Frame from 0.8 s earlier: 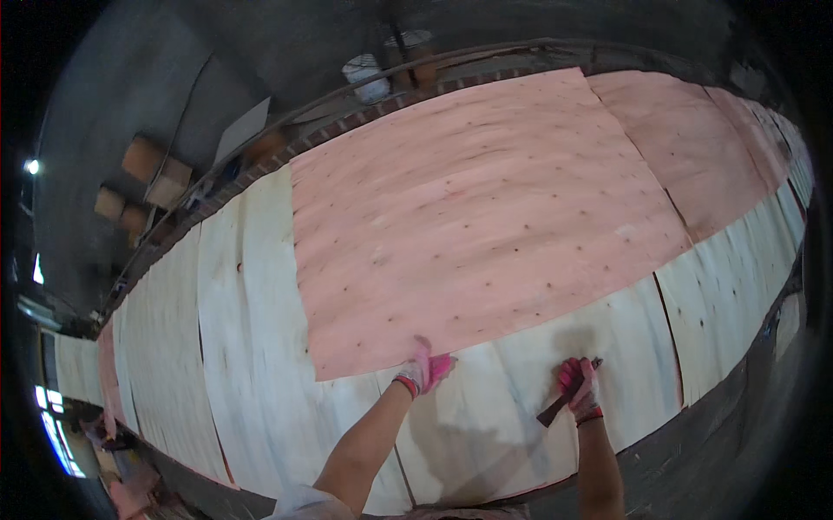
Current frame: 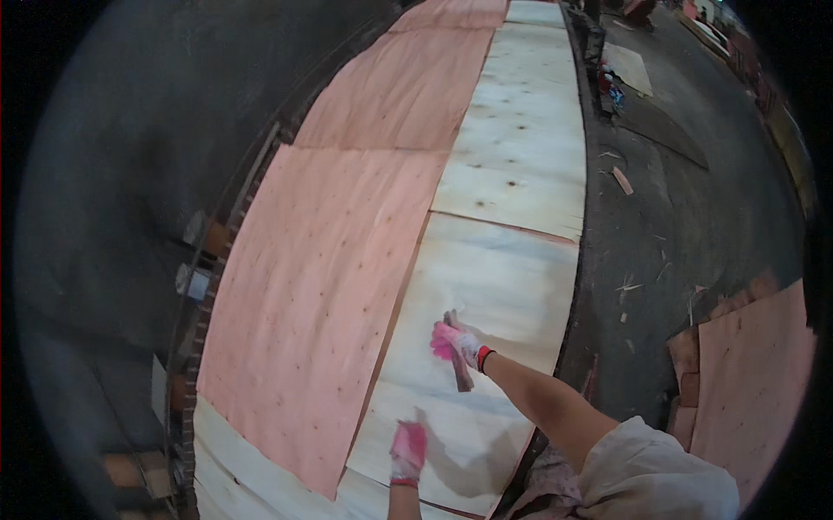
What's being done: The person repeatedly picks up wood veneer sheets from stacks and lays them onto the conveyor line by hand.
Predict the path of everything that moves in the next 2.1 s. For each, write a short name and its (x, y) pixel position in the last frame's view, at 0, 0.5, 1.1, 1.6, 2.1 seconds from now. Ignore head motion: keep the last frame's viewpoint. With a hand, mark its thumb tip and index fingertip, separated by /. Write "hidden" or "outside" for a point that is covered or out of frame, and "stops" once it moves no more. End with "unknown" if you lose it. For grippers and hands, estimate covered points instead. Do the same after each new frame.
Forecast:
dark reddish hand knife: (458, 354) (622, 437) outside hidden hidden
pink veneer sheet: (752, 390) (752, 390) (752, 390) (726, 424) (725, 417)
pale white veneer sheet: (466, 357) (653, 485) stops
left hand: (399, 426)/(410, 428) (492, 492)/(494, 484) (609, 501)/(603, 495) (677, 512)/(677, 504) unknown
right hand: (441, 326)/(438, 334) (599, 470)/(598, 459) outside/(682, 519) unknown

